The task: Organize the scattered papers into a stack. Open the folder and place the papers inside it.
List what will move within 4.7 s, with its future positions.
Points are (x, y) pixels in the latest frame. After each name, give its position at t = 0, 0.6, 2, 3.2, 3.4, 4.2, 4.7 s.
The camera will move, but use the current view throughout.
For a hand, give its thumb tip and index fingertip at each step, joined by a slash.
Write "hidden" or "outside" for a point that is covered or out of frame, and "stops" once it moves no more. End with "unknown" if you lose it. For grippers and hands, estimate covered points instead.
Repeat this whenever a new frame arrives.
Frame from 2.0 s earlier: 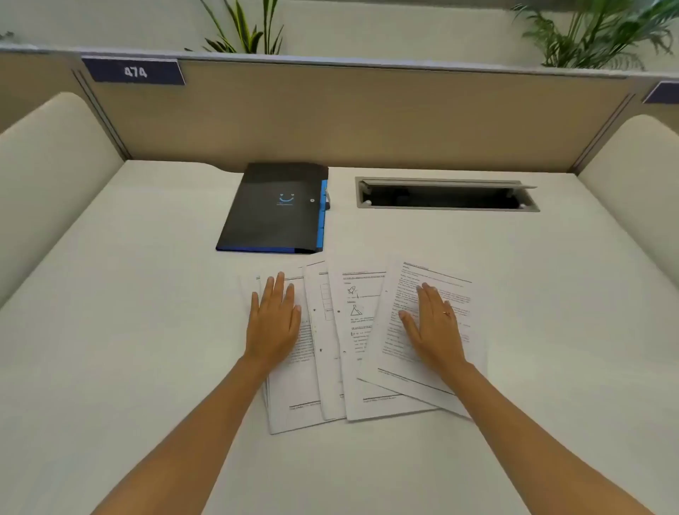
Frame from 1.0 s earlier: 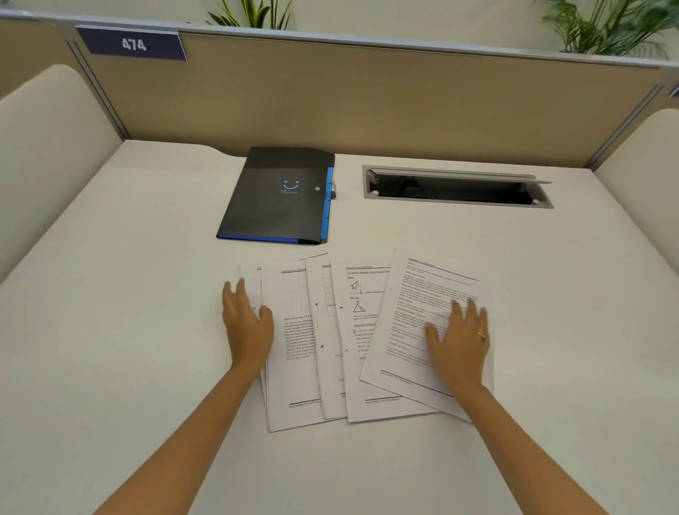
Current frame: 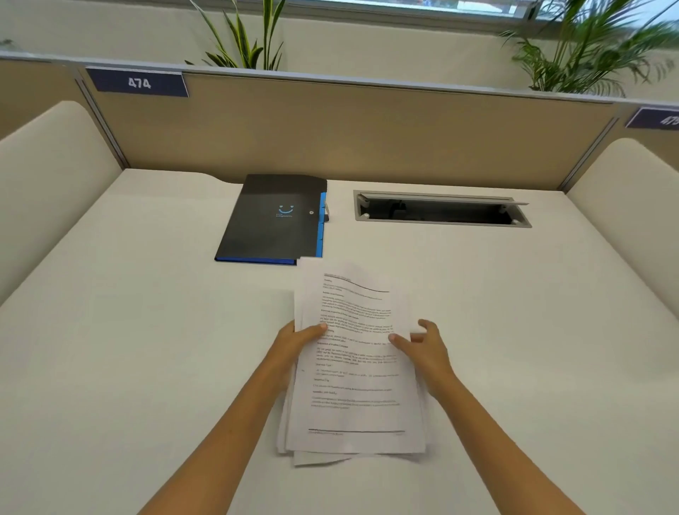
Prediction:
stack of printed white papers: (355, 361) (369, 265) (382, 283) (366, 292) (367, 286) (391, 263) (398, 273)
black and blue expanding folder: (275, 218) (275, 218) (275, 218) (275, 218) (275, 218) (280, 216) (290, 246)
left hand: (328, 328)/(327, 319) (339, 265)/(337, 244) (338, 221)/(348, 225) (328, 291)/(333, 302) (322, 283)/(326, 301) (314, 238)/(296, 224) (319, 277)/(306, 259)
right hand: (386, 335)/(411, 323) (403, 277)/(410, 256) (449, 213)/(424, 242) (390, 294)/(391, 292) (398, 282)/(398, 285) (418, 257)/(418, 264) (425, 275)/(425, 279)

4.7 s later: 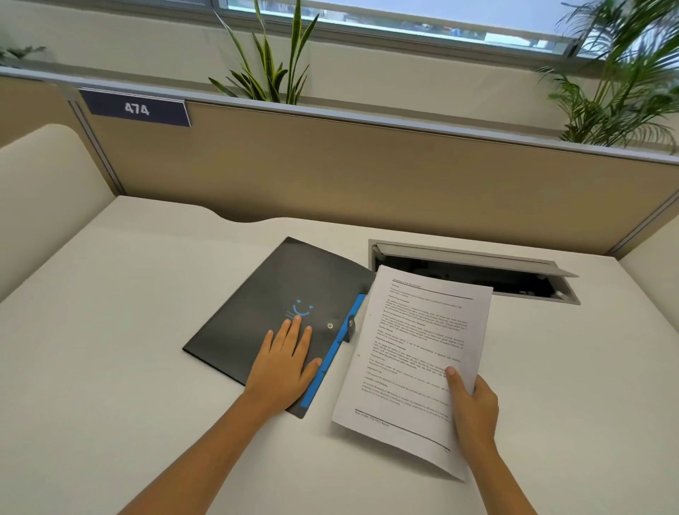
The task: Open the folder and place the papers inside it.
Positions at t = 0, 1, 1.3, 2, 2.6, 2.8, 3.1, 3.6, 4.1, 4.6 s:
stack of printed white papers: (416, 363) (438, 444) (440, 447) (438, 449) (437, 449) (437, 447) (437, 448) (545, 346) (409, 354) (357, 368)
black and blue expanding folder: (284, 321) (284, 374) (292, 367) (291, 341) (293, 343) (292, 342) (292, 343) (289, 347) (280, 361) (291, 384)
left hand: (317, 360)/(304, 329) (317, 407)/(311, 363) (264, 362)/(276, 356) (300, 322)/(285, 292) (270, 291)/(271, 295) (266, 291)/(275, 291) (275, 287)/(286, 272) (285, 290)/(284, 290) (296, 303)/(289, 306) (313, 318)/(301, 328)
right hand: (451, 371)/(450, 374) (486, 459)/(486, 460) (487, 462)/(484, 460) (486, 462)/(482, 461) (485, 461)/(482, 461) (484, 460)/(480, 459) (488, 457)/(484, 451) (608, 359)/(594, 353) (471, 345)/(472, 344) (418, 343)/(420, 333)

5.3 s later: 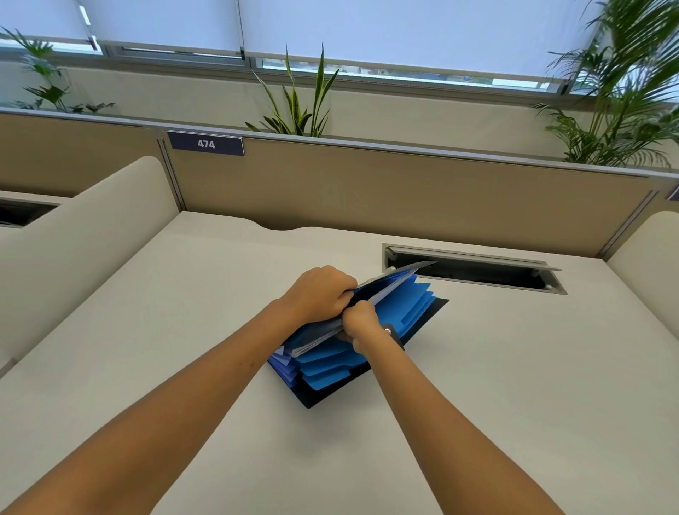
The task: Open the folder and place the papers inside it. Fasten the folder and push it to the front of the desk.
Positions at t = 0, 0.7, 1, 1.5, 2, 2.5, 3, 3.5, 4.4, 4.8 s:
black and blue expanding folder: (350, 331) (343, 319) (344, 326) (349, 329) (357, 335) (353, 334) (352, 335) (352, 333) (334, 290) (332, 266)
left hand: (346, 290)/(336, 297) (336, 272)/(334, 277) (337, 274)/(336, 278) (388, 347)/(378, 329) (364, 356)/(363, 328) (362, 353)/(358, 326) (362, 353)/(358, 328) (321, 332)/(306, 316) (282, 275)/(284, 279) (286, 255)/(288, 258)
right hand: (350, 305)/(341, 309) (391, 317)/(414, 305) (368, 342)/(385, 331) (397, 336)/(406, 328) (413, 342)/(415, 331) (400, 365)/(398, 339) (400, 371)/(396, 346) (402, 357)/(416, 341) (382, 309)/(393, 297) (374, 279)/(384, 271)

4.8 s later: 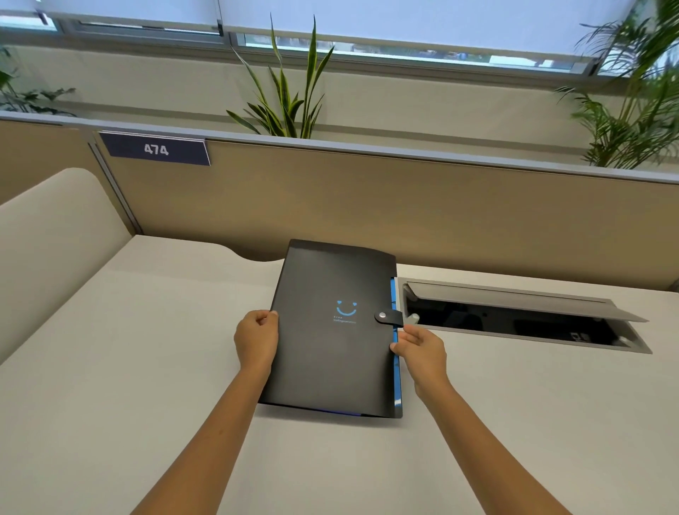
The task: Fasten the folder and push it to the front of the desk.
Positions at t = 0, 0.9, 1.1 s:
left hand: (269, 312)/(272, 315) (276, 316)/(268, 307) (270, 343)/(261, 324)
right hand: (394, 345)/(406, 328) (388, 337)/(400, 329) (396, 358)/(406, 349)

